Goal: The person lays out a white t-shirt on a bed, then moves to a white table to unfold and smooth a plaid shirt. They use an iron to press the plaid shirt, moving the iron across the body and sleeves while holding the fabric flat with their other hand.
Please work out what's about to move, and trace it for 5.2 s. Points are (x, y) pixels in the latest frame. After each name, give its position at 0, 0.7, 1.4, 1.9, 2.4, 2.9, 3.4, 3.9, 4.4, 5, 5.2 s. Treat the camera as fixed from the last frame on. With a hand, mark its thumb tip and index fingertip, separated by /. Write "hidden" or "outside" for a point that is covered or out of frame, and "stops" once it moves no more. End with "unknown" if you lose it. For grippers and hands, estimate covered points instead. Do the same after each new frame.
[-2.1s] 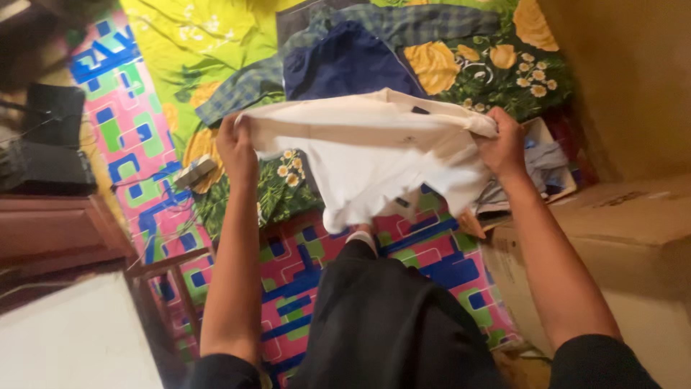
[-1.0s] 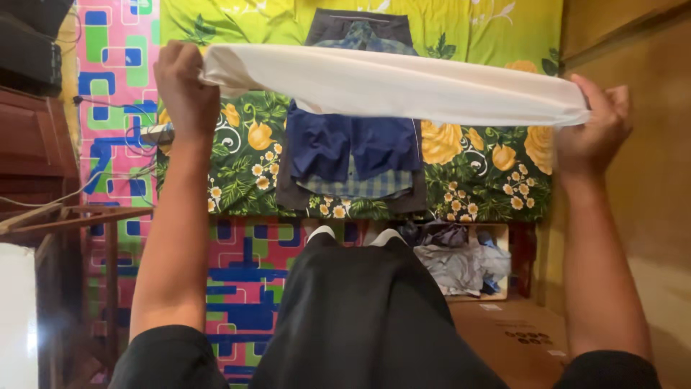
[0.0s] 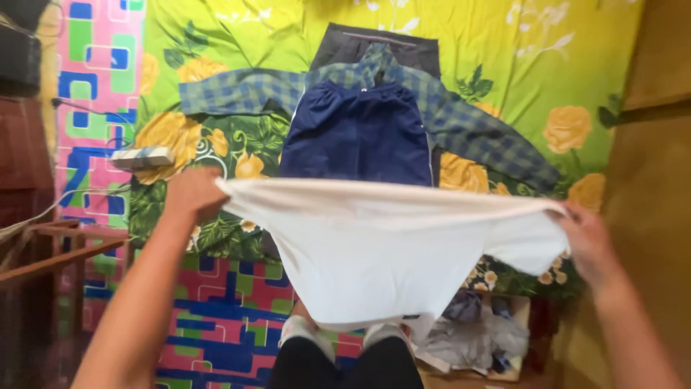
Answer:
white t-shirt: (383, 249) (371, 139) (393, 60) (405, 26) (364, 158) (363, 146) (363, 146) (363, 146) (363, 146) (366, 139) (366, 124)
left hand: (232, 183)/(218, 181) (312, 192)/(300, 182) (276, 40)/(279, 35) (258, 44)/(260, 38) (288, 218)/(282, 219) (320, 269)/(322, 268) (325, 234)/(332, 228) (289, 222)/(289, 208) (266, 130)/(272, 122) (295, 80)/(294, 73) (291, 76)/(294, 58)
right hand: (554, 209)/(547, 201) (407, 204)/(420, 205) (507, 43)/(505, 41) (537, 57)/(535, 36) (422, 239)/(429, 232) (393, 301)/(391, 299) (441, 333)/(436, 322) (400, 281)/(394, 276) (362, 193)/(359, 190) (378, 161)/(397, 154) (436, 150)/(438, 147)

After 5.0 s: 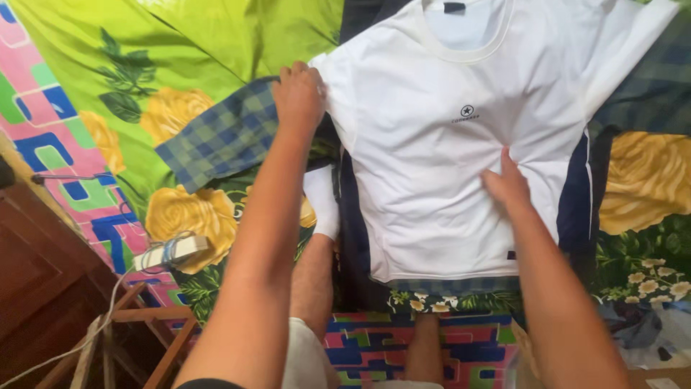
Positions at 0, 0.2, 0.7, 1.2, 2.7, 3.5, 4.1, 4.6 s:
white t-shirt: (459, 146) (468, 146) (469, 151) (469, 153) (470, 150) (473, 165) (502, 191) (494, 195)
left hand: (319, 91)/(311, 78) (310, 91)/(305, 57) (317, 95)/(315, 74) (291, 78)/(292, 91) (298, 144)/(284, 133) (404, 251)/(391, 222) (483, 323)/(475, 300) outside
right hand: (482, 172)/(509, 147) (596, 139)/(599, 132) (621, 84)/(602, 74) outside outside (522, 255)/(556, 248) (508, 347)/(501, 347) (565, 373)/(584, 370)

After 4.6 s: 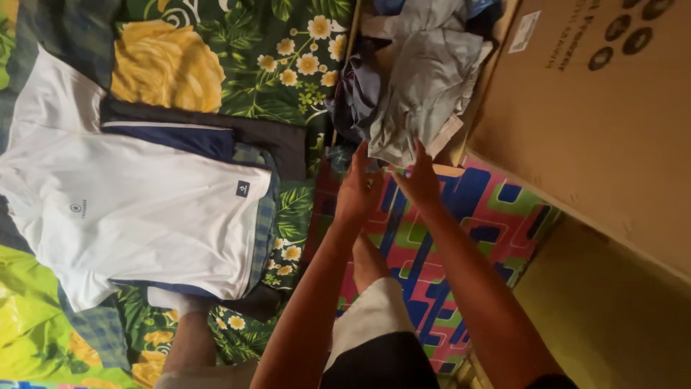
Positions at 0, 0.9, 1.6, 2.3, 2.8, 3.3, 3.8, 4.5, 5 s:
maroon and gray garment: (360, 92) (375, 136) (357, 189) (470, 38) (459, 29) (459, 29) (459, 29) (459, 29) hidden
light gray garment: (426, 84) (429, 38) (382, 110) (393, 29) hidden hidden hidden hidden hidden
pale pink garment: hidden (467, 43) (467, 43) (425, 127) (399, 105) (432, 72) (404, 60) stops
dark teal checked garment: (341, 159) (341, 159) (341, 159) (341, 159) (341, 159) (386, 112) (586, 32) (426, 208) (451, 0)
left hand: (381, 173)/(361, 140) (386, 168)/(400, 176) (364, 226)/(364, 224) (431, 91)/(426, 72) (310, 244)/(310, 232) (351, 203)/(355, 190) (360, 200)/(363, 183) (486, 254)/(488, 237) (403, 225)/(389, 208)
right hand: (393, 174)/(419, 143) (407, 228)/(403, 219) (420, 108)/(440, 104) (472, 129)/(476, 118) (403, 144)/(407, 144) (502, 97)/(479, 97) outside/(679, 113) (542, 296)/(528, 288) (457, 157)/(452, 139)

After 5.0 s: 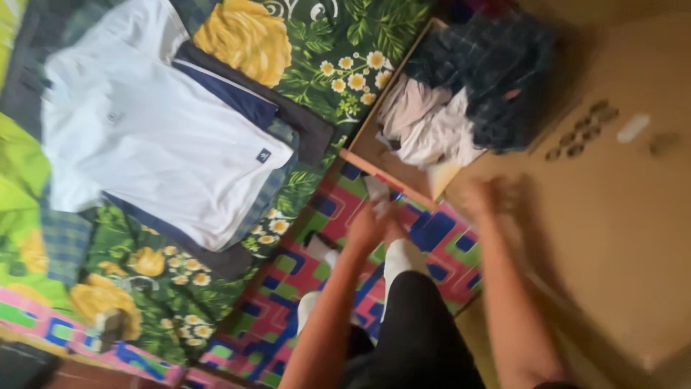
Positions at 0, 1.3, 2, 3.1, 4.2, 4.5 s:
purple plaid shirt: hidden (396, 161) outside outside outside outside
left hand: (392, 218)/(384, 203) (376, 268)/(381, 262) outside outside outside outside
right hand: (447, 180)/(448, 167) (450, 191)/(443, 190) outside outside outside outside

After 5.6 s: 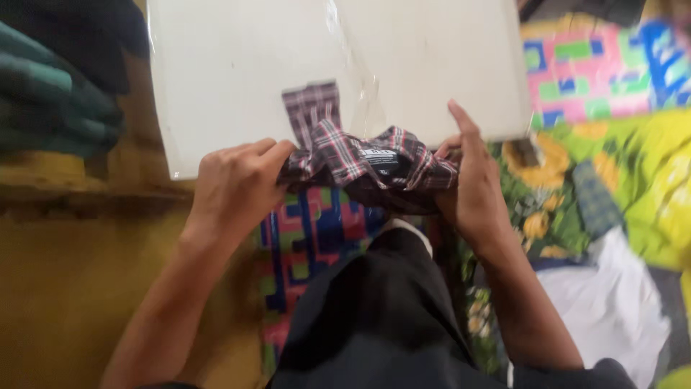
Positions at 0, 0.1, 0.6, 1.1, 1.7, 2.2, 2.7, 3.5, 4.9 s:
purple plaid shirt: (367, 168) (357, 218) (467, 362) outside (396, 297) (359, 180) (343, 19) (336, 53) (314, 45)
left hand: (295, 172)/(293, 155) (296, 205)/(302, 194) (387, 289)/(399, 282) (396, 331)/(414, 325) (265, 227)/(262, 214) (157, 96)/(146, 89) outside (262, 12)/outside (234, 68)/(209, 50)
right hand: (425, 174)/(448, 117) (429, 249)/(430, 222) outside outside (525, 387)/(530, 367) (582, 216)/(568, 211) outside outside (306, 92)/(298, 59)

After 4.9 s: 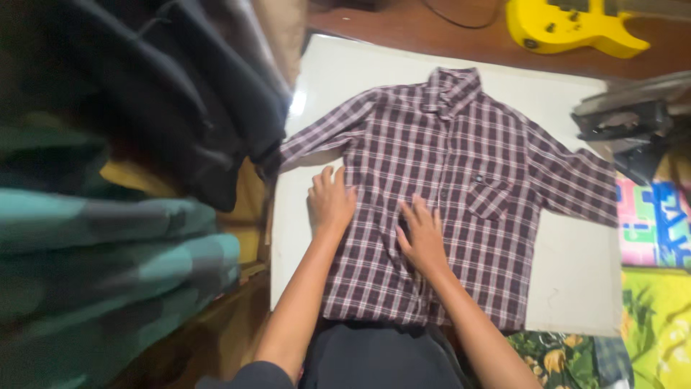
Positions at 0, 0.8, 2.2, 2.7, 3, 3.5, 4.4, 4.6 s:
purple plaid shirt: (432, 200) (423, 194) (432, 184) (433, 187) (442, 182) (448, 182) (431, 186) (431, 186)
left hand: (352, 189)/(336, 167) (338, 259)/(323, 254) (242, 135)/(240, 131) (237, 124)/(234, 122) (231, 113)/(228, 112) (269, 157)/(265, 149) (337, 116)/(322, 97) (392, 115)/(385, 88)
right hand: (405, 230)/(410, 202) (494, 316)/(508, 316) (278, 102)/(281, 103) (289, 81)/(293, 85) (301, 86)/(305, 80) (287, 86)/(291, 84) (538, 189)/(548, 178) (602, 208)/(616, 199)

